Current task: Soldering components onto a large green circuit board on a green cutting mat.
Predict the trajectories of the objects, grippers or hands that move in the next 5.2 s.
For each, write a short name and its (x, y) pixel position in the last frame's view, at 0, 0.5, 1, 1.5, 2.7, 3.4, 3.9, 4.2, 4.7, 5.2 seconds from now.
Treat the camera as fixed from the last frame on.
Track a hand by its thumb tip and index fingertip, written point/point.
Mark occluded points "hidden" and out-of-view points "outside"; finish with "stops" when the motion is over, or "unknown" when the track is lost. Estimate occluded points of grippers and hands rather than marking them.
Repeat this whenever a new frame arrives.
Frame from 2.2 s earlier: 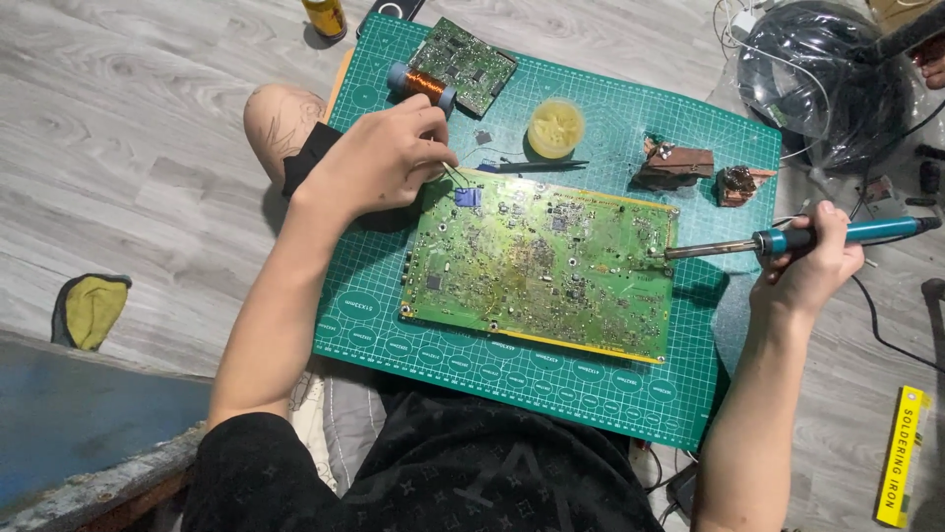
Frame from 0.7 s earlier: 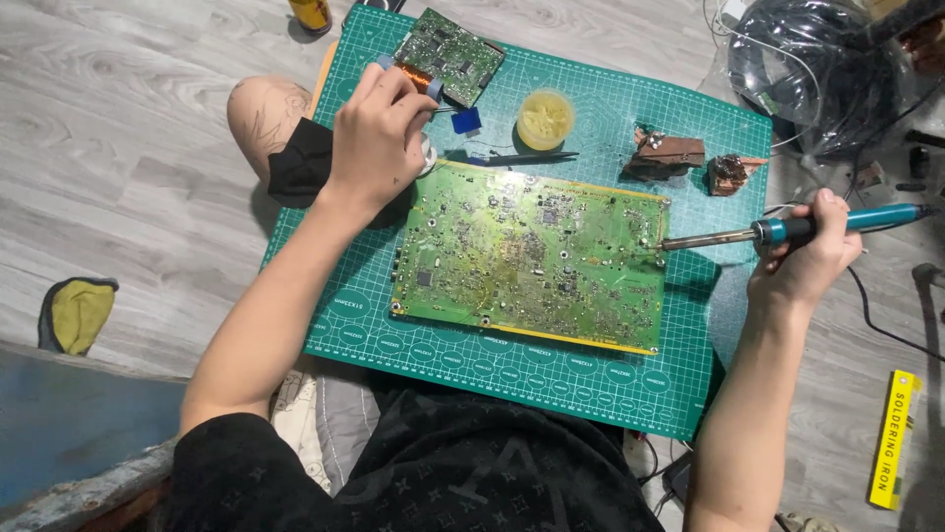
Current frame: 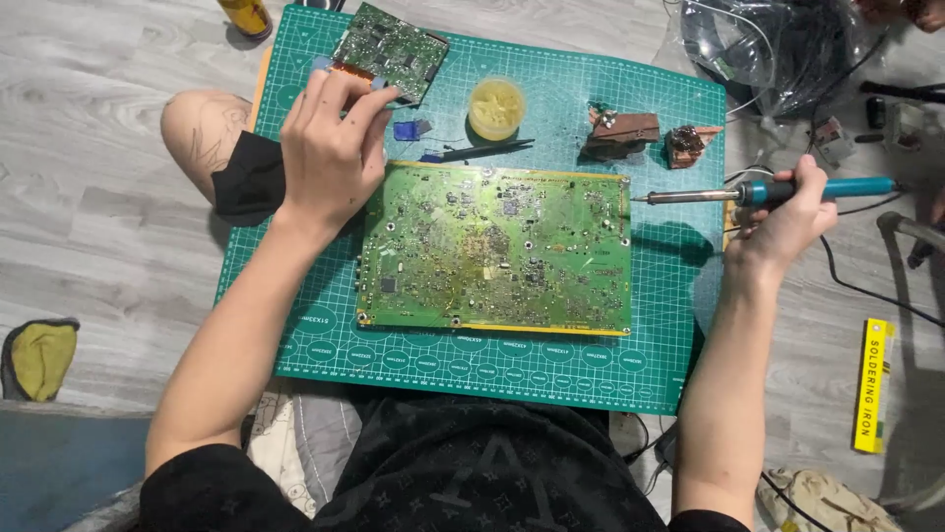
teal soldering iron: (768, 192) (765, 196) (747, 197) (738, 200) (671, 225) (670, 226) (674, 210) (677, 208) (658, 216) (652, 220)
curved metal tweezers: (399, 103) (433, 117) (438, 130) (448, 147) (423, 130) (435, 133) (436, 140) stops
left hand: (381, 109)/(394, 91) (412, 122)/(421, 110) (420, 134)/(431, 123) (427, 145)/(440, 135) (407, 126)/(416, 112) (413, 135)/(419, 116) (419, 141)/(425, 126) (422, 142)/(428, 127) (424, 143)/(432, 133) (427, 148)/(435, 135)
right hand: (818, 163)/(804, 181) (807, 160)/(794, 172) (780, 153)/(764, 176) (761, 155)/(738, 148) (669, 199)/(669, 209) (669, 197)/(669, 209) (682, 181)/(682, 195) (687, 178)/(687, 190) (662, 184)/(655, 201) (653, 191)/(647, 204)

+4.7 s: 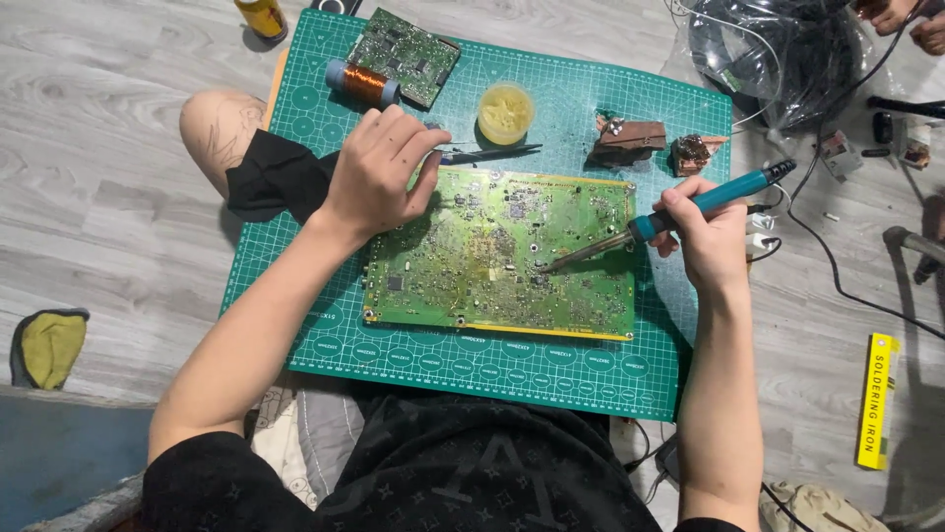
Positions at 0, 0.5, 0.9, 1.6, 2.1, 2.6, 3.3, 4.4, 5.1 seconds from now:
teal soldering iron: (666, 220) (660, 224) (662, 223) (664, 222) (673, 220) (680, 221) (705, 217) (760, 196) (801, 198)
curved metal tweezers: (450, 148) (453, 146) (452, 147) (451, 147) (435, 150) (424, 136) (371, 136) (379, 143) (364, 115)
left hand: (438, 145)/(446, 136) (440, 150)/(449, 138) (439, 148)/(449, 139) (441, 150)/(449, 142) (434, 151)/(424, 136) (429, 142)/(410, 147) (388, 97)/(395, 115) (402, 150)/(410, 140) (397, 146)/(402, 117)
right hand: (670, 189)/(663, 206) (661, 195)/(655, 208) (665, 194)/(657, 207) (669, 195)/(659, 210) (681, 194)/(681, 206) (689, 196)/(690, 206) (720, 186)/(718, 198) (795, 164)/(777, 183) (846, 180)/(821, 198)

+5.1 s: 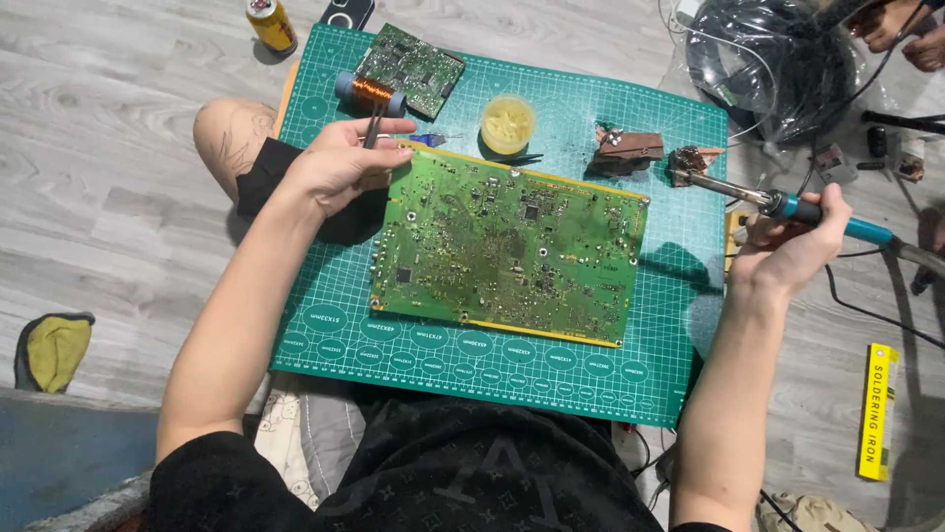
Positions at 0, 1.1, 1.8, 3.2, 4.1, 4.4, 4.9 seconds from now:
teal soldering iron: (797, 211) (839, 222) (836, 221) (812, 208) stops
large green circuit board: (509, 245) (576, 261) (579, 256) (299, 203) (334, 275) (311, 257) (320, 262)
curved metal tweezers: (374, 126) (350, 169) hidden (117, 74) (218, 137) (192, 114) (205, 127)
left hand: (405, 155)/(410, 128) (426, 189)/(418, 163) (423, 189)/(435, 189) (162, 98)/(160, 101) (226, 187)/(223, 190) (213, 156)/(211, 154) (219, 167)/(218, 160)
right hand: (840, 194)/(817, 211) (880, 215)/(852, 222) (875, 213)/(848, 220) (848, 199)/(820, 210) (840, 198)/(816, 211) stops

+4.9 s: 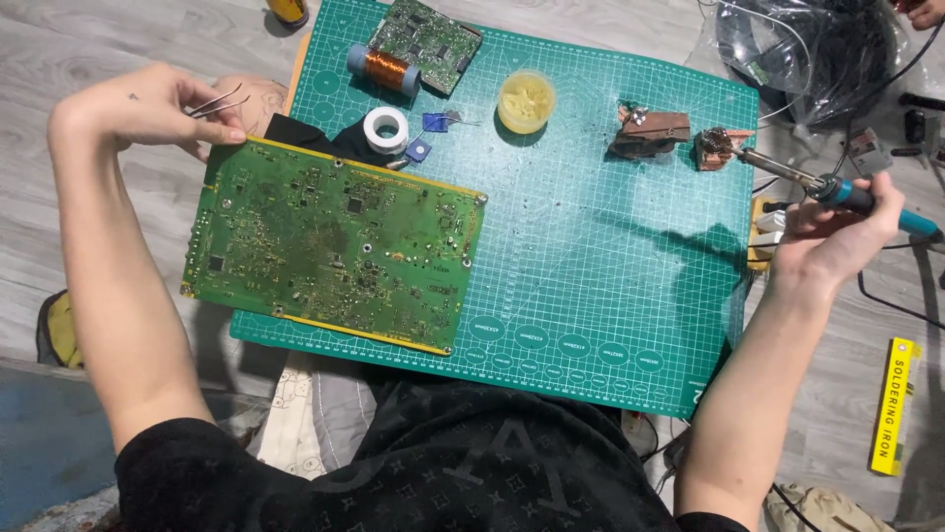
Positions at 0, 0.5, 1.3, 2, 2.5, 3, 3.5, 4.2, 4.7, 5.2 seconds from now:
teal soldering iron: (850, 195) (853, 198) (868, 203) (872, 202) (869, 202) (868, 202) (869, 200) (872, 203) (875, 201) (799, 209)
curved metal tweezers: (217, 103) (473, 160) (514, 228) (516, 228) (520, 228) (519, 228) (519, 230) (523, 231) (526, 227) (669, 106)
left hand: (232, 144)/(231, 137) (436, 168)/(460, 156) (494, 216)/(486, 220) (504, 211)/(494, 214) (507, 214)/(499, 213) (506, 214)/(496, 213) (510, 214)/(496, 217) (511, 217)/(502, 217) (514, 214)/(503, 213) (646, 88)/(641, 98)
right hand: (888, 183)/(862, 199) (896, 184)/(869, 201) (907, 191)/(877, 203) (911, 189)/(880, 203) (904, 187)/(879, 202) (907, 187)/(877, 201) (906, 187)/(878, 203) (910, 189)/(882, 203) (911, 187)/(883, 204) (835, 177)/(818, 190)

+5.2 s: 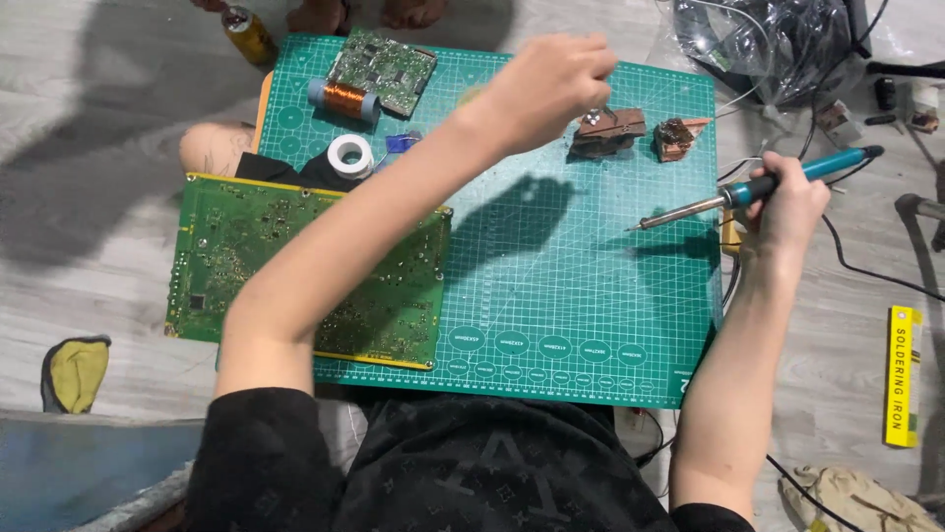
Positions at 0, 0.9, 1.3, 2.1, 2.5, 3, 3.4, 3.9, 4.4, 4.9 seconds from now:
curved metal tweezers: (602, 106) (522, 216) (493, 257) (488, 253) (469, 266) (451, 295) (449, 300) (448, 301) (445, 300) hidden
left hand: (579, 92)/(576, 102) (604, 95)/(601, 100) (487, 241)/(481, 236) (473, 242)/(472, 238) (455, 253)/(454, 249) (425, 281)/(421, 285) (414, 281)/(420, 285) (431, 280)/(422, 283) (425, 285)/(413, 290) (445, 274)/(423, 274)

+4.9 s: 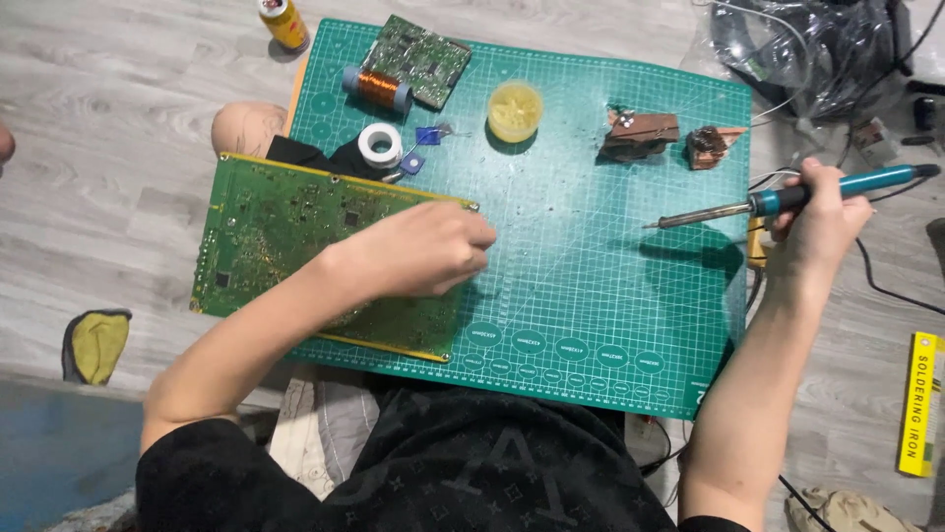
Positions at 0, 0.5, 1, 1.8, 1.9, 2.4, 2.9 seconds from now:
teal soldering iron: (786, 198) (779, 198) (774, 199) (815, 183) (815, 175) (693, 175) (699, 181)
curved metal tweezers: hidden hidden hidden (515, 248) (517, 255) (508, 277) (510, 279)
left hand: (471, 266)/(449, 265) (648, 89)/(643, 99) (642, 104)/(640, 113) (500, 240)/(494, 230) (505, 240)/(498, 233) (529, 253)/(511, 249) (529, 256)/(513, 253)
right hand: (815, 164)/(807, 170) (799, 163)/(787, 184) (798, 164)/(788, 183) (860, 159)/(830, 172) (862, 165)/(822, 183) (725, 183)/(704, 180) (686, 229)/(674, 211)

